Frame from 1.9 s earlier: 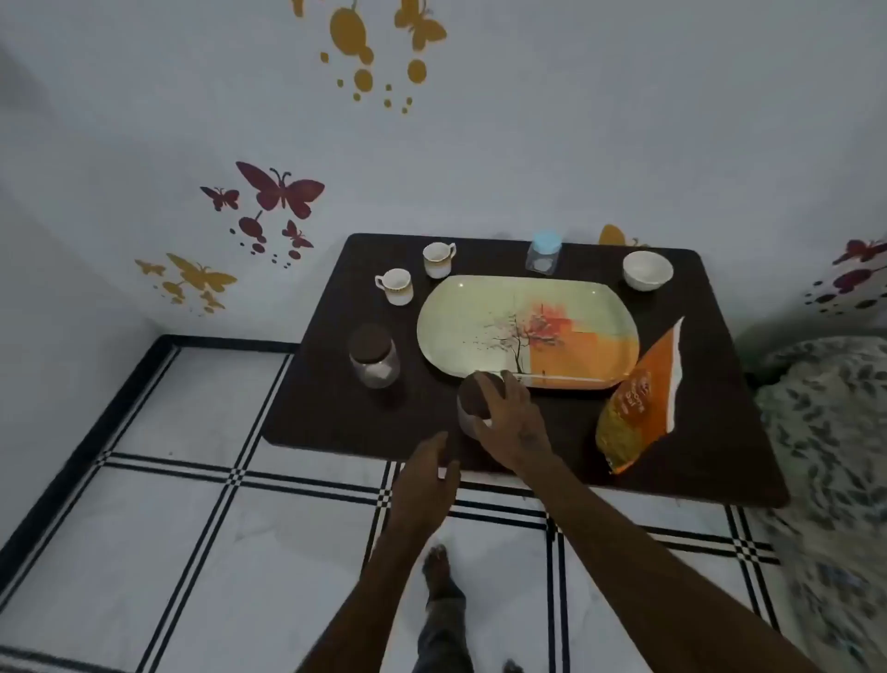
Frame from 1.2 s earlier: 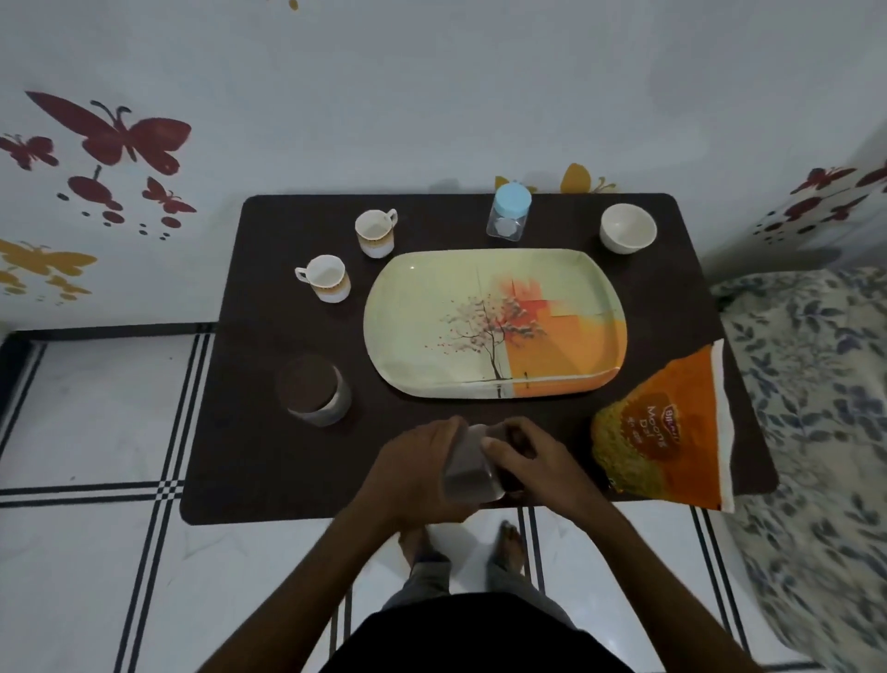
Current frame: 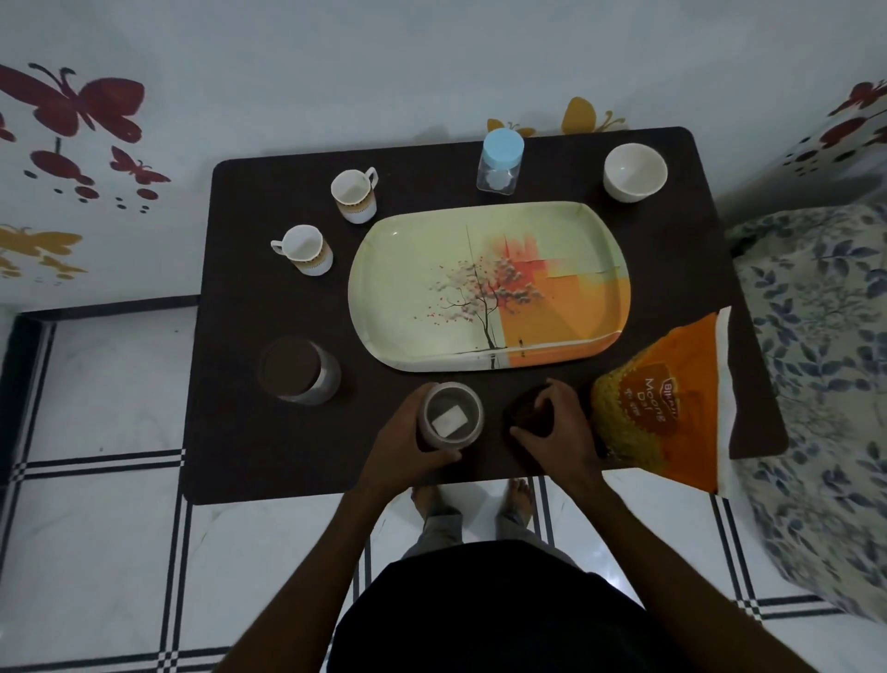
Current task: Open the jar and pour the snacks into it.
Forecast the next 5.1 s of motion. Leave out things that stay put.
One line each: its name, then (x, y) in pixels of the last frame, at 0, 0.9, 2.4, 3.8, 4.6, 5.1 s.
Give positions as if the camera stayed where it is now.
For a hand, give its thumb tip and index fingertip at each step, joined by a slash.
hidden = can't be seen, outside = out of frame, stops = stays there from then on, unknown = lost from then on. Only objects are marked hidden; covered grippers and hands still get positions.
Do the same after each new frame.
orange snack bag: (668, 402) (668, 402) (668, 391) (667, 433) (695, 411) (590, 353)
left hand: (461, 454)/(438, 385) (592, 362)/(603, 362) (668, 384)/(661, 406) (727, 409)/(708, 381) (769, 385)/(741, 366) (599, 321)/(605, 312)
right hand: (513, 434)/(537, 415) (699, 382)/(699, 367) (750, 392)/(746, 399) (728, 416)/(771, 402) (708, 407)/(650, 411) (666, 380)/(614, 372)

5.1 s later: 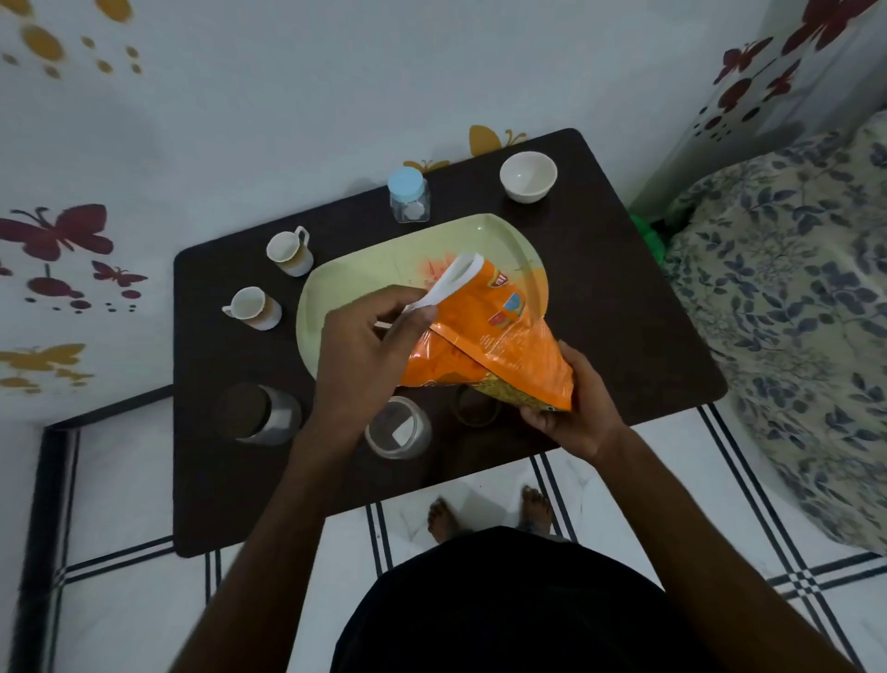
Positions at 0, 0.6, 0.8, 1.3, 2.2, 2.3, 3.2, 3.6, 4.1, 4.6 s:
orange snack bag: (488, 337) (478, 352) (475, 364) (468, 373) (433, 347) (430, 346) (410, 347) (406, 345) (402, 344) (397, 344)
left hand: (427, 301)/(433, 293) (400, 324)/(396, 316) (382, 357)/(381, 349) (375, 405)/(370, 383) (343, 397)/(352, 382) (342, 399)/(350, 381) (341, 406)/(349, 395) stops
right hand: (554, 345)/(522, 351) (552, 339)/(531, 337) (555, 333)/(543, 335) (537, 329)/(536, 320) (488, 302)/(497, 288) (481, 298)/(490, 283) (442, 292)/(457, 269) (433, 292)/(451, 262) (425, 294)/(448, 258) (417, 296)/(441, 253)

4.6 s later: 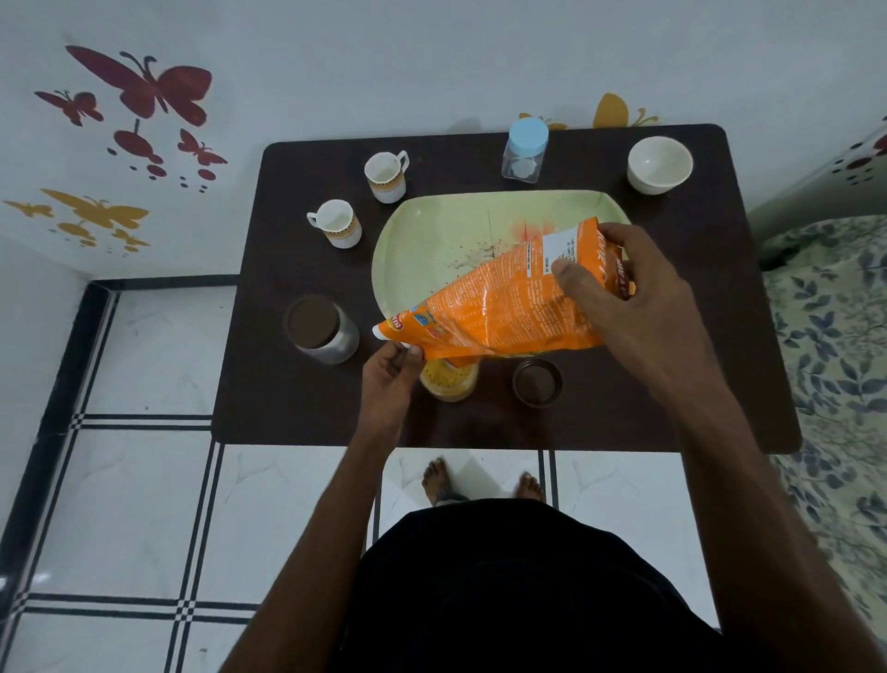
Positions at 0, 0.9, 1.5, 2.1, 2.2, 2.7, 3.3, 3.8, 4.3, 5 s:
right hand: (570, 259)/(599, 220) (555, 262)/(591, 213) (571, 268)/(599, 223) (567, 270)/(598, 219) (564, 269)/(595, 219) (556, 270)/(590, 214) (555, 271)/(591, 213) (552, 273)/(588, 215) (548, 268)/(587, 211) (540, 278)/(584, 210)

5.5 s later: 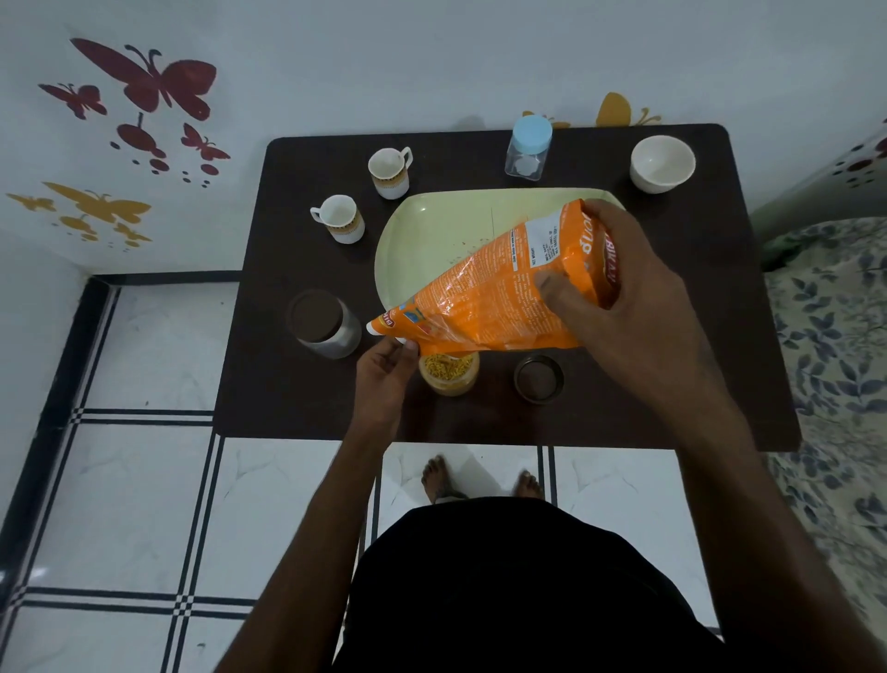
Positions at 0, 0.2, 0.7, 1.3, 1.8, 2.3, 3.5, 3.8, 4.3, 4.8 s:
orange snack bag: (499, 289) (496, 289) (501, 288) (501, 291) (496, 286) (496, 285) (499, 289) (501, 288) (503, 289) (519, 290)
right hand: (548, 273)/(592, 196) (540, 277)/(592, 194) (550, 274)/(601, 197) (549, 277)/(596, 209) (534, 281)/(583, 213) (534, 281)/(582, 213) (544, 282)/(589, 229) (547, 281)/(593, 228) (550, 284)/(595, 233) (590, 284)/(625, 248)

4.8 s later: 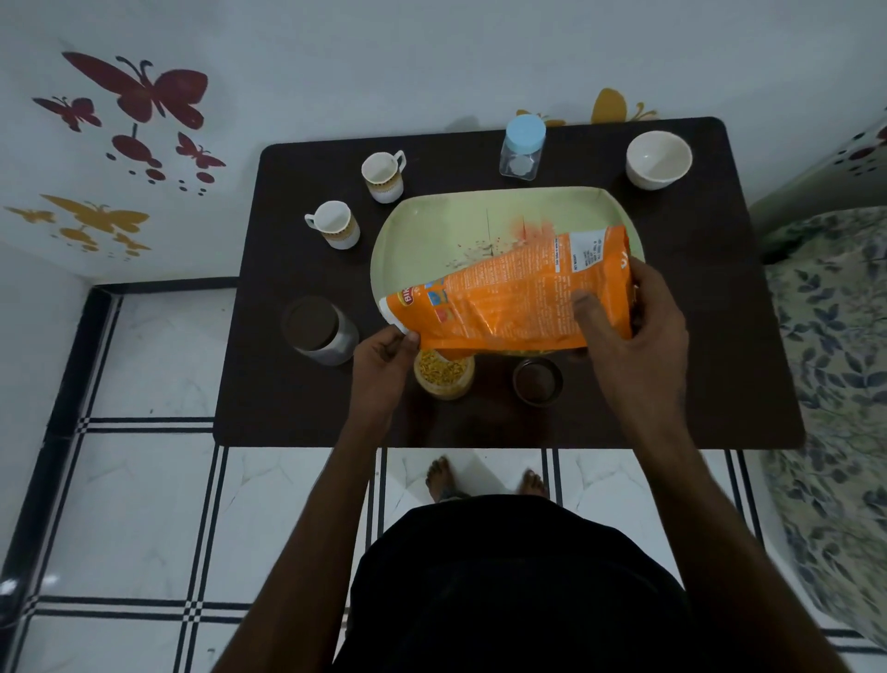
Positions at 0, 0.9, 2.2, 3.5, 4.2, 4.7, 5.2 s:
orange snack bag: (513, 296) (551, 335) (649, 348) (640, 357) (641, 361) (642, 358) (636, 363)
left hand: (416, 335)/(425, 324) (462, 307)/(471, 294) (673, 302)/(671, 298) (656, 309)/(651, 305) (644, 309)/(638, 306) (645, 312)/(644, 299) (663, 320)/(659, 312)
right hand: (583, 289)/(618, 251) (653, 345)/(645, 350) (705, 321)/(706, 320) (723, 328)/(721, 334) (726, 336)/(733, 343) (738, 346)/(747, 339) (691, 338)/(699, 313)

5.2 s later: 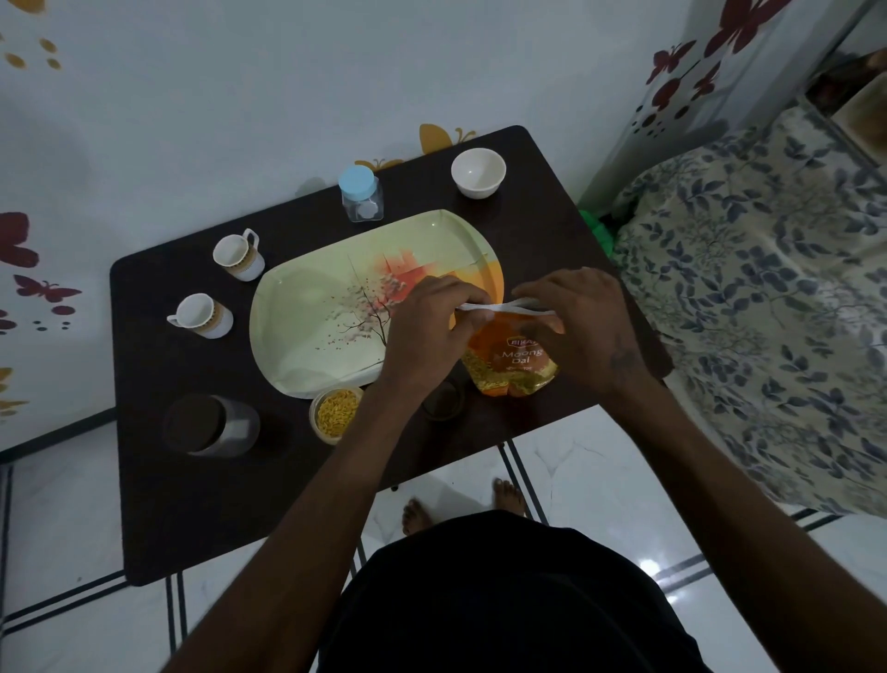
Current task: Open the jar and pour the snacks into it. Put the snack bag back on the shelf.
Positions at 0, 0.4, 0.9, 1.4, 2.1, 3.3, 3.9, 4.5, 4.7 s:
small clear jar: (338, 412) (338, 412) (338, 412) (338, 412) hidden (280, 447) (262, 439) stops
brown jar lid: (442, 400) (442, 400) (442, 400) (442, 400) (442, 400) (338, 440) stops
orange snack bag: (511, 350) (503, 352) (509, 342) (512, 340) (540, 324) (540, 324) (540, 324) (547, 341) (606, 321)
left hand: (489, 311)/(486, 304) (482, 314)/(480, 310) (477, 295)/(476, 292) (487, 303)/(490, 283) (375, 338)/(376, 315) (288, 451)/(236, 426) (290, 394)/(257, 365) (535, 282)/(541, 282) (648, 246)/(647, 247)
right hand: (515, 318)/(518, 294) (515, 313)/(514, 317) (521, 304)/(527, 306) (536, 318)/(540, 304) (467, 361)/(456, 343) (352, 483)/(332, 458) (343, 413)/(342, 406) (568, 283)/(564, 286) (669, 256)/(670, 252)

